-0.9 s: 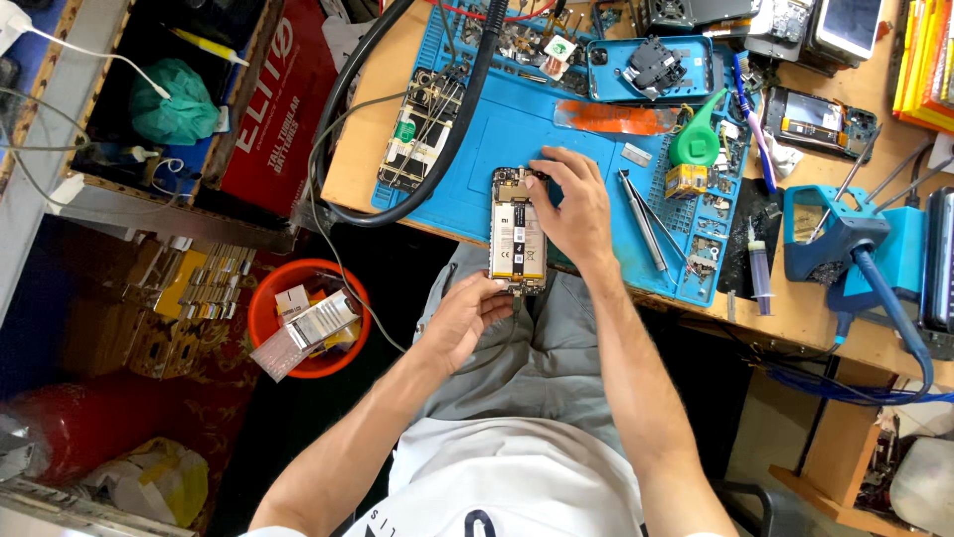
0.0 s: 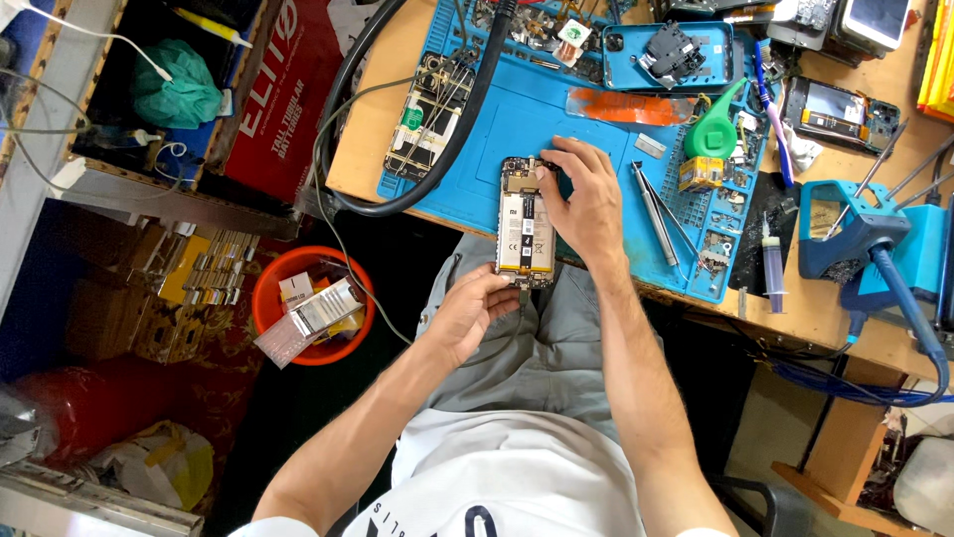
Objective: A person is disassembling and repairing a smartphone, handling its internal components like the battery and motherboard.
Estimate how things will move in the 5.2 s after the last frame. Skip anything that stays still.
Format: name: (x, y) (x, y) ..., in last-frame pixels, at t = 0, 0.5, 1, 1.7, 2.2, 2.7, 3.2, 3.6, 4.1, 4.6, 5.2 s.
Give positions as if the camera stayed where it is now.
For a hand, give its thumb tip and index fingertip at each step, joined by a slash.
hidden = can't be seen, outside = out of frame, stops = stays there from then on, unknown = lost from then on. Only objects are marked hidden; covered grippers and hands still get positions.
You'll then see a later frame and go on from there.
opened smartphone with exposed battery: (526, 221) (526, 221) (527, 220) (533, 220) (533, 224) (533, 243) (527, 237) (528, 249) (526, 253) (526, 255) (557, 256)
left hand: (510, 279)/(517, 266) (509, 277)/(516, 264) (509, 277)/(516, 264) (515, 277)/(519, 267) (515, 281)/(521, 262) (509, 302)/(519, 279) (511, 287)/(510, 262) (516, 291)/(513, 274) (514, 291)/(511, 281) (513, 298)/(509, 270) (527, 309)/(531, 280)
right hand: (542, 168)/(543, 153) (542, 168)/(543, 153) (542, 169)/(544, 153) (547, 168)/(551, 154) (554, 172)/(557, 162) (576, 180)/(564, 169) (676, 376)/(671, 391) (700, 360)/(704, 366) (683, 360)/(702, 323) (681, 363)/(702, 329) (591, 294)/(569, 265)

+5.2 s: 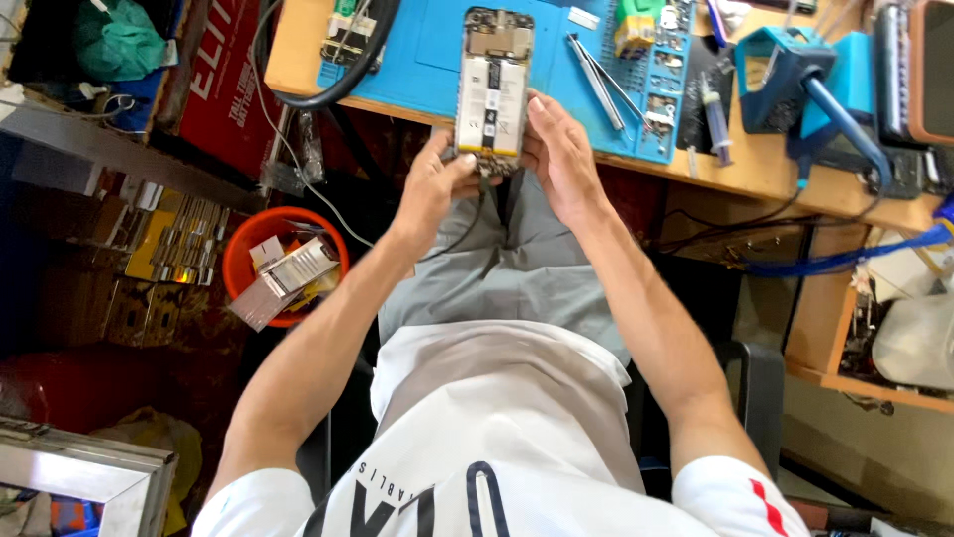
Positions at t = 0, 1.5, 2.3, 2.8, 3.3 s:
opened smartphone with exposed battery: (493, 90) (490, 140) (502, 96) (490, 86) (482, 88)
left hand: (473, 158)/(475, 134) (493, 100)/(489, 87) (498, 144)/(506, 64) (493, 130)/(509, 59) (487, 136)/(505, 62)
right hand: (526, 112)/(507, 103) (512, 159)/(511, 144) (529, 87)/(540, 81) (576, 117)/(572, 112) (561, 134)/(556, 134)

